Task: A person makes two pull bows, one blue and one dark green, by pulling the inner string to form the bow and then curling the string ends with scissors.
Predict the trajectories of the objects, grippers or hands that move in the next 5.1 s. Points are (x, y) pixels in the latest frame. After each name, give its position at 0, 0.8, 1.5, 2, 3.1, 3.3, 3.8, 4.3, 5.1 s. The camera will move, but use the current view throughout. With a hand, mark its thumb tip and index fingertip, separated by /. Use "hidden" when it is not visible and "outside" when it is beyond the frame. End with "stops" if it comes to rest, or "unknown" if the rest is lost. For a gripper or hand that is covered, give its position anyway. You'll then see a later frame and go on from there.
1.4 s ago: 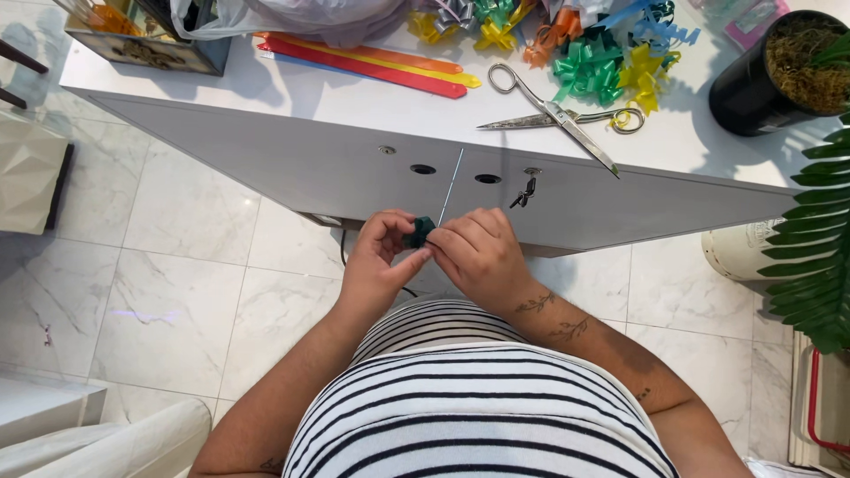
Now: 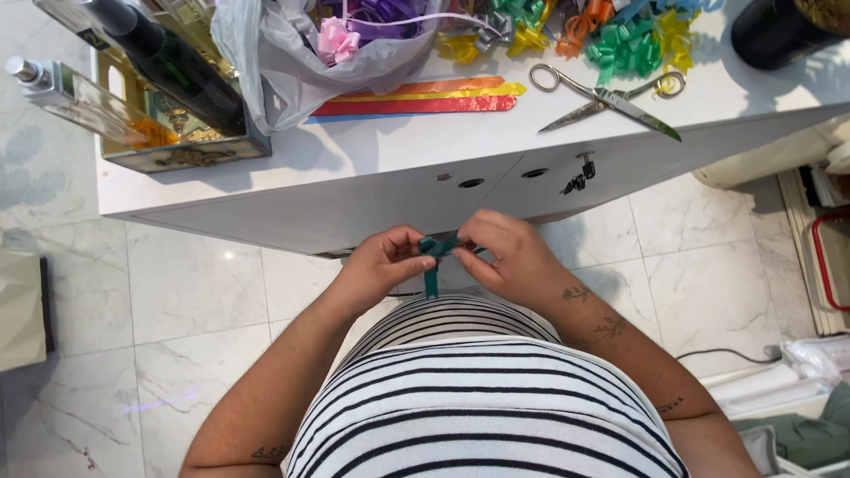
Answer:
dark green pull bow: (436, 247) (395, 233) (403, 223) (437, 222) (454, 239) (449, 241) (448, 255) (430, 290) (419, 307)
silver metal scissors: (604, 98) (604, 98) (592, 108) (605, 112) (522, 241) (517, 244) (489, 258) (475, 283) (481, 308)
left hand: (435, 261)/(431, 251) (401, 243)/(395, 230) (403, 231)/(406, 207) (443, 226)/(438, 216) (445, 240)/(446, 230) (437, 243)/(441, 235) (437, 260)/(440, 256) (440, 286)/(436, 280) (427, 306)/(432, 297)
right hand: (457, 248)/(458, 247) (572, 206)/(581, 174) (597, 114)/(591, 88) (628, 120)/(624, 116) (502, 252)/(515, 244) (495, 252)/(507, 245) (456, 262)/(478, 258) (442, 285)/(466, 282) (461, 288)/(467, 303)

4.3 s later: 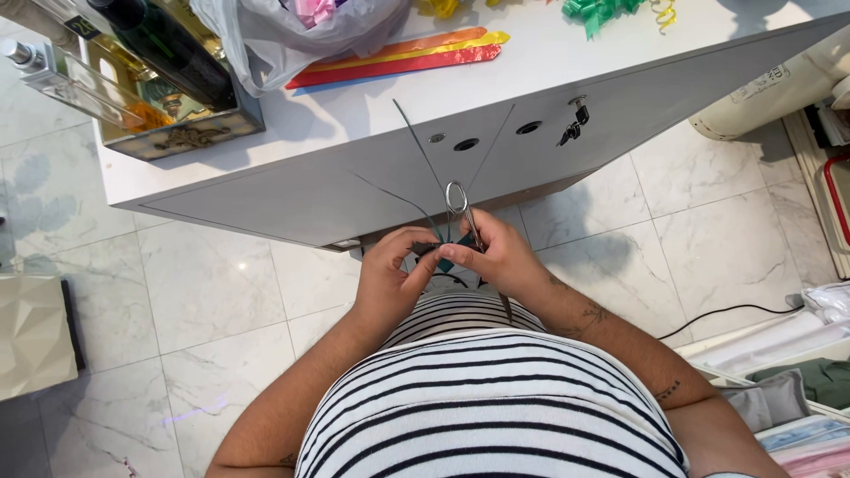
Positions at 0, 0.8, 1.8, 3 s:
dark green pull bow: (433, 252) (423, 270) (374, 248) (467, 92)
silver metal scissors: (477, 242) (485, 266) (536, 248) (580, 181)
left hand: (442, 247)/(438, 241) (431, 268)/(435, 257) (380, 246)/(384, 239) (457, 95)/(452, 103)
right hand: (444, 246)/(468, 243) (463, 247)/(471, 263) (537, 212)/(530, 244) (546, 187)/(549, 171)

